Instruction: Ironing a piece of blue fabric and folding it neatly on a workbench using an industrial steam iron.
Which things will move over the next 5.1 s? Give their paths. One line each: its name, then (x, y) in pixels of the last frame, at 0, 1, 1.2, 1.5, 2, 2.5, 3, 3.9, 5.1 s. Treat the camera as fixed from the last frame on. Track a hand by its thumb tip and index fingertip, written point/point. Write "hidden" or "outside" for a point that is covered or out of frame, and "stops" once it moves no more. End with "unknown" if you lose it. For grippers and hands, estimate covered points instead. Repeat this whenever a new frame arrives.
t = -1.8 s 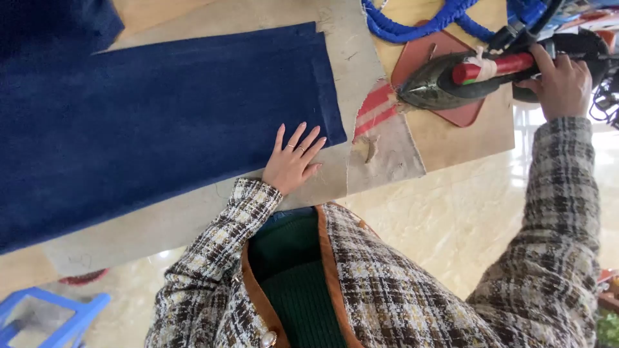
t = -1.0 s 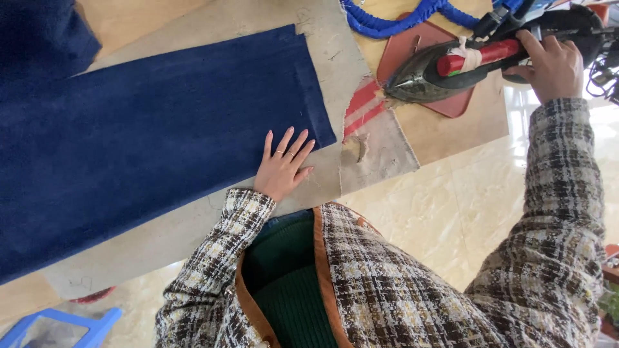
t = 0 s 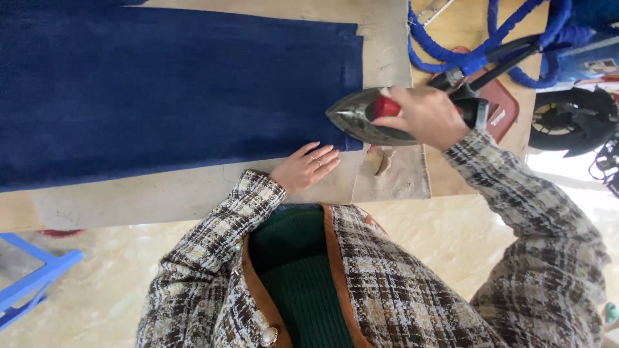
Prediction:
steam iron with red handle: (397, 116) (394, 127) (391, 106) (380, 64) (387, 129) (370, 72) (355, 97) (423, 140) (478, 116)
navy blue fabric garment: (174, 92) (174, 92) (174, 92) (174, 92) (174, 92) (174, 92) (174, 92) (174, 92) (148, 92)
left hand: (329, 171)/(339, 159) (329, 176)/(331, 172) (330, 176)/(331, 173) (322, 170)/(334, 170) (325, 173)/(335, 175) (321, 169)/(335, 169) (332, 178)/(331, 173) (329, 175)/(333, 171) (121, 165)/(132, 152)
right hand: (375, 126)/(397, 100) (369, 150)/(391, 128) (364, 114)/(389, 99) (354, 55)/(376, 24) (359, 144)/(385, 127) (341, 65)/(359, 37) (321, 105)/(346, 87) (399, 151)/(411, 125) (328, 159)/(330, 139)

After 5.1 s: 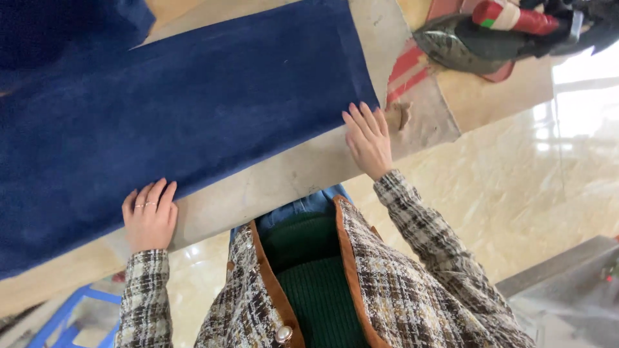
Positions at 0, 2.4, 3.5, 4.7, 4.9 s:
steam iron with red handle: (488, 37) (488, 37) (488, 37) (298, 93) (301, 63)
navy blue fabric garment: (169, 126) (155, 163) (162, 148) stops
left hand: (169, 196)/(174, 183) outside (259, 130)/(239, 96) (159, 145)/(122, 132) (159, 145)/(122, 132)
right hand: (347, 131)/(343, 112) (336, 44)/(335, 29) (422, 82)/(463, 60) (280, 112)/(295, 77) (279, 66)/(295, 35)

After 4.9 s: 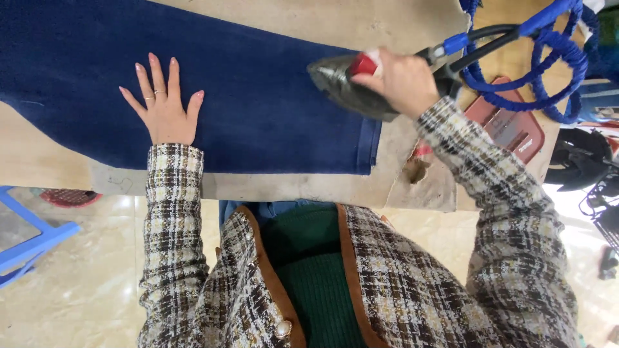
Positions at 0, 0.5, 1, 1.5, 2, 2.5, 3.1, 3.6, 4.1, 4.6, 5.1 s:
steam iron with red handle: (372, 85) (389, 138) (394, 87) (397, 143) (497, 147) (535, 146) stops
navy blue fabric garment: (179, 92) (179, 92) (179, 92) (179, 92) (179, 92) (179, 92) (179, 92) (185, 87) (189, 90) (186, 91) (194, 95)
left hand: (203, 88)/(172, 57) (204, 89)/(173, 56) (205, 88)/(174, 55) (206, 89)/(175, 56) (283, 133)/(271, 94) (344, 164)/(347, 129) (348, 152)/(362, 123) (347, 160)/(354, 154) (341, 125)/(343, 118) (338, 125)/(341, 121) (353, 172)/(360, 161)
right hand: (353, 78)/(377, 59) (367, 147)/(389, 130) (374, 74)/(399, 52) (375, 162)/(389, 136) (507, 127)/(506, 127) (549, 123)/(557, 108) (384, 184)/(394, 174) (379, 186)/(388, 175) (385, 173)/(391, 161) (387, 167)/(392, 155) (387, 168)/(392, 155)

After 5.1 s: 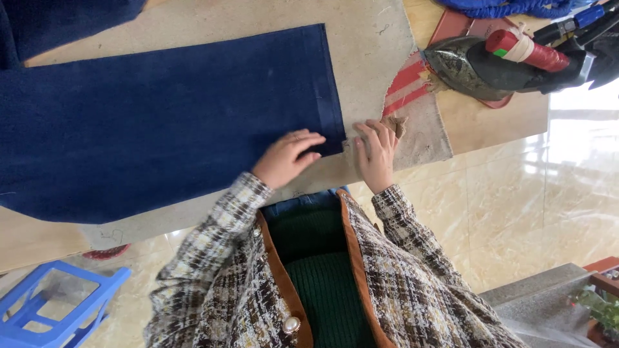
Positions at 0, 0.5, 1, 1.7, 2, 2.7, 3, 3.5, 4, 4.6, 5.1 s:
navy blue fabric garment: (155, 130) (140, 133) (136, 132) (137, 135) (137, 134) (131, 136) (131, 137) (130, 133) (129, 133) (108, 142) (100, 139)
left hand: (319, 156)/(324, 142) (324, 102)/(337, 92) (326, 91)/(301, 92) (276, 69)/(272, 56) (246, 76)/(250, 66) (243, 110)/(245, 79) (265, 104)/(262, 77) (268, 80)/(260, 70) (256, 94)/(235, 61) outside outside
right hand: (356, 139)/(356, 125) (332, 142)/(335, 130) (338, 116)/(342, 102) (317, 74)/(327, 45) (301, 76)/(304, 63) (276, 95)/(270, 70) (278, 92)/(272, 76) (291, 97)/(296, 62) (338, 65)/(334, 51) (337, 93)/(346, 75) (327, 108)/(341, 76)

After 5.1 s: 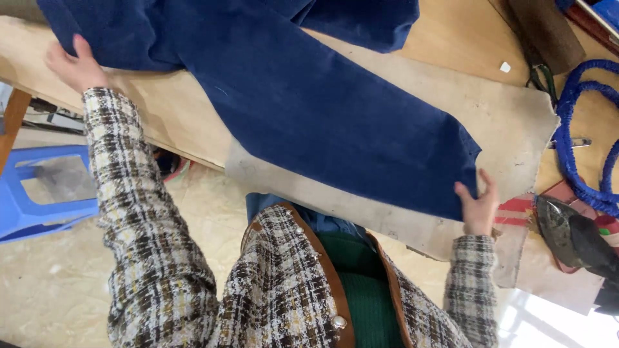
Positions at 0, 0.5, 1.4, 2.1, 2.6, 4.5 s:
navy blue fabric garment: (285, 92) (345, 103) (366, 123) (402, 132) (413, 160) (403, 137)
left hand: (74, 29)/(61, 27) (345, 175)/(366, 133) (409, 213)/(403, 211) (444, 223)/(433, 215) (471, 150)/(458, 147) (364, 181)/(391, 155)
right hand: (458, 182)/(483, 168) (538, 138)/(567, 122) (393, 163)/(387, 166) (471, 187)/(461, 186) (535, 240)/(520, 235) unknown

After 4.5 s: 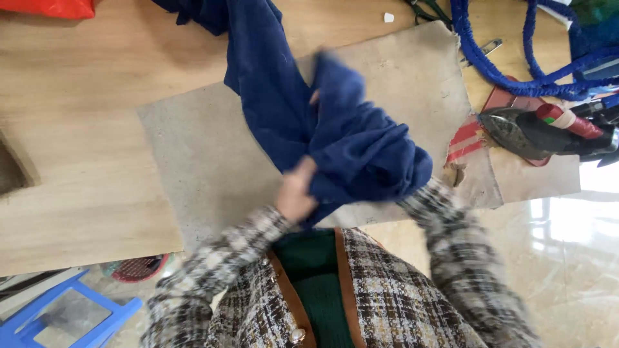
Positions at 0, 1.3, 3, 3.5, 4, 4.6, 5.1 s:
navy blue fabric garment: (329, 135) (188, 166) (190, 167) (203, 177) (232, 177) (232, 177) (231, 182)
left hand: (313, 197)/(322, 162) (64, 167)/(35, 157) unknown

